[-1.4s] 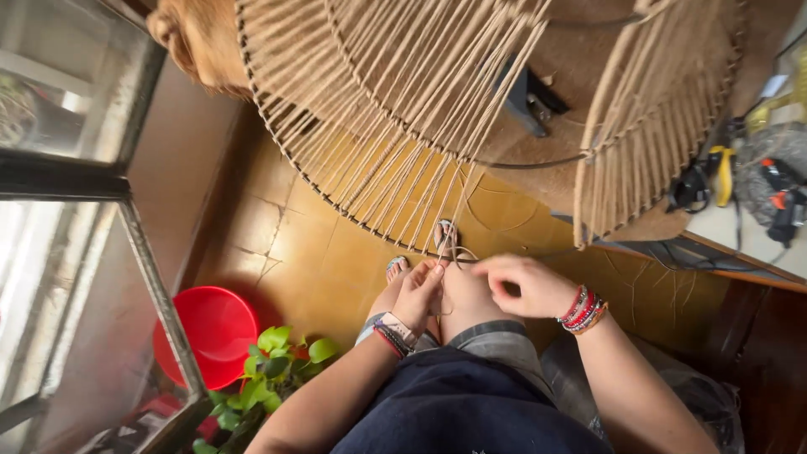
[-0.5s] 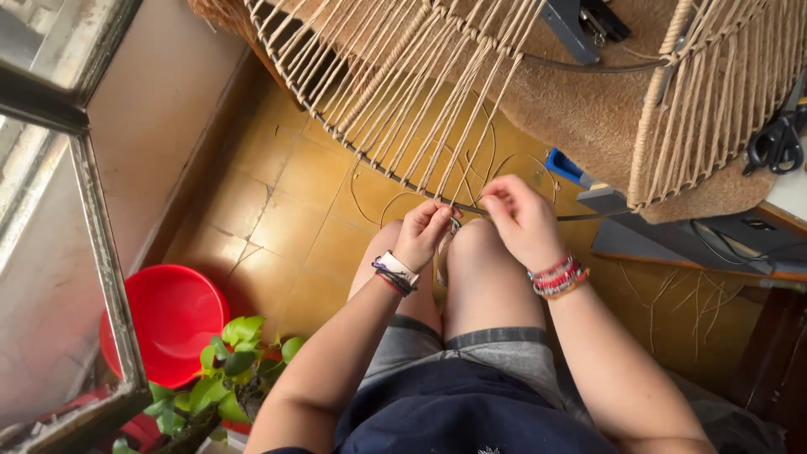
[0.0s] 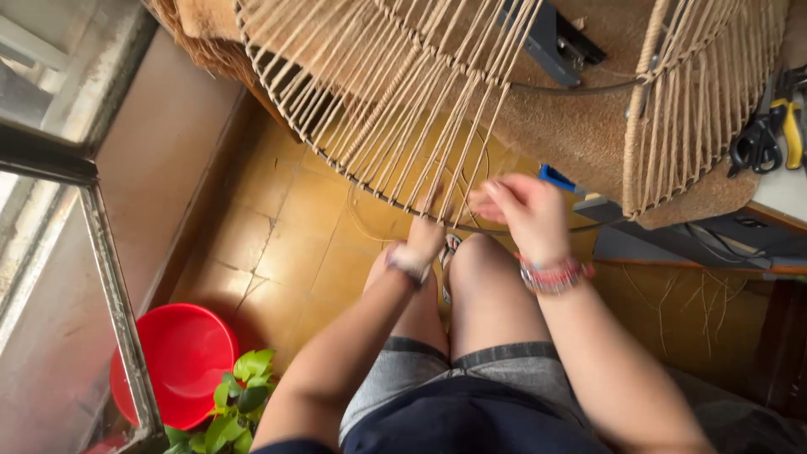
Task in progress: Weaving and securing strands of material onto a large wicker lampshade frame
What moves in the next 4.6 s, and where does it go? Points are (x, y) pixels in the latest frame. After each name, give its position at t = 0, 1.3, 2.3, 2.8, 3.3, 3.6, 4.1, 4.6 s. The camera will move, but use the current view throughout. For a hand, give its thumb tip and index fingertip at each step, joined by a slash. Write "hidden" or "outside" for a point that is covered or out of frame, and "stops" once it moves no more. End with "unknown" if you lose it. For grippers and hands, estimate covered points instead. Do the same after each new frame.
long tan weaving cord: (462, 192) (449, 266) (462, 295) (462, 305) (455, 294) (463, 306) (473, 302) (459, 291)
left hand: (458, 202)/(448, 186) (459, 290)/(431, 298) (467, 299)/(449, 313) (462, 292)/(450, 319) (466, 299)/(450, 322) (467, 295)/(450, 320) (459, 290)/(446, 309) (461, 288)/(435, 298)
right hand: (487, 188)/(481, 192) (530, 315)/(492, 295) (489, 282)/(488, 253) (488, 328)/(493, 332) (491, 323)/(480, 316) (486, 335)/(487, 340) (491, 326)/(479, 310) (522, 317)/(490, 293)

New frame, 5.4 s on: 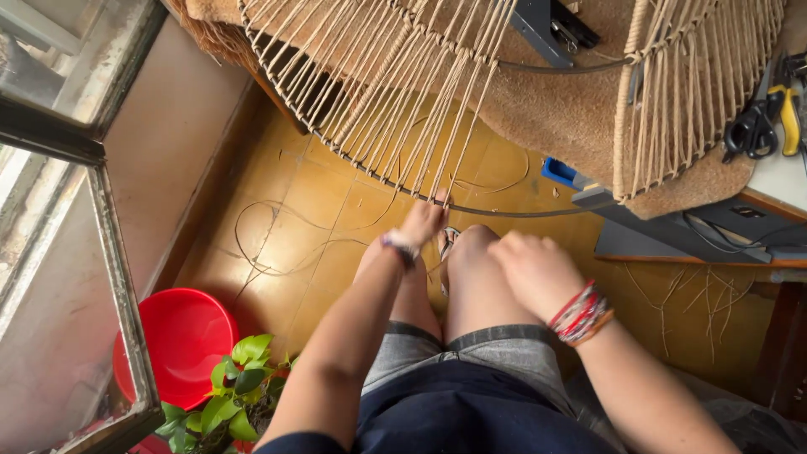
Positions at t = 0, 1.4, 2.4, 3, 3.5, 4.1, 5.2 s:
long tan weaving cord: (441, 208) outside (517, 144) (467, 194) (476, 214) (567, 114) (455, 219)
left hand: (448, 202)/(451, 221) outside (466, 230)/(445, 217) (459, 224)/(447, 210) (469, 201)/(471, 222) (439, 248)/(420, 213) (461, 199)/(453, 218)
right hand: (504, 264)/(493, 250) (575, 31)/(558, 38) (542, 135)/(500, 135) (527, 182)/(522, 186) (477, 270)/(473, 263) (577, 142)/(528, 130) (501, 235)/(488, 230)

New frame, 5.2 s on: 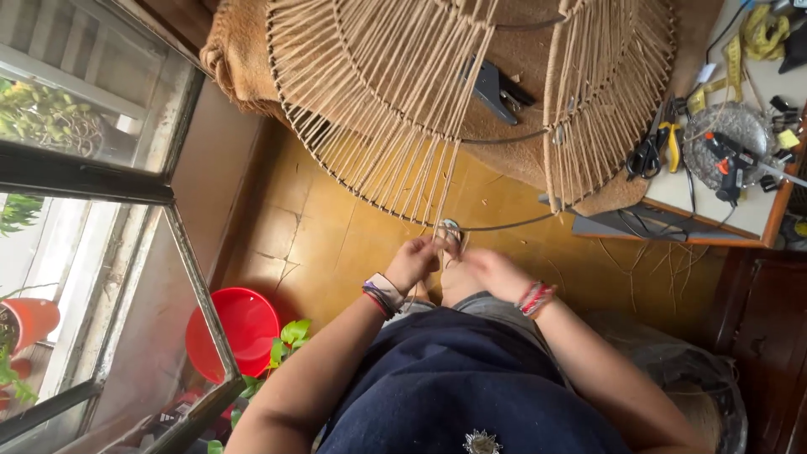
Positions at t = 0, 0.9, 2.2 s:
long tan weaving cord: (441, 252) (458, 155) outside
left hand: (444, 242)/(440, 253) (472, 186)/(451, 164) outside
right hand: (468, 260)/(462, 256) (491, 131)/(486, 135) (525, 17)/(516, 16)

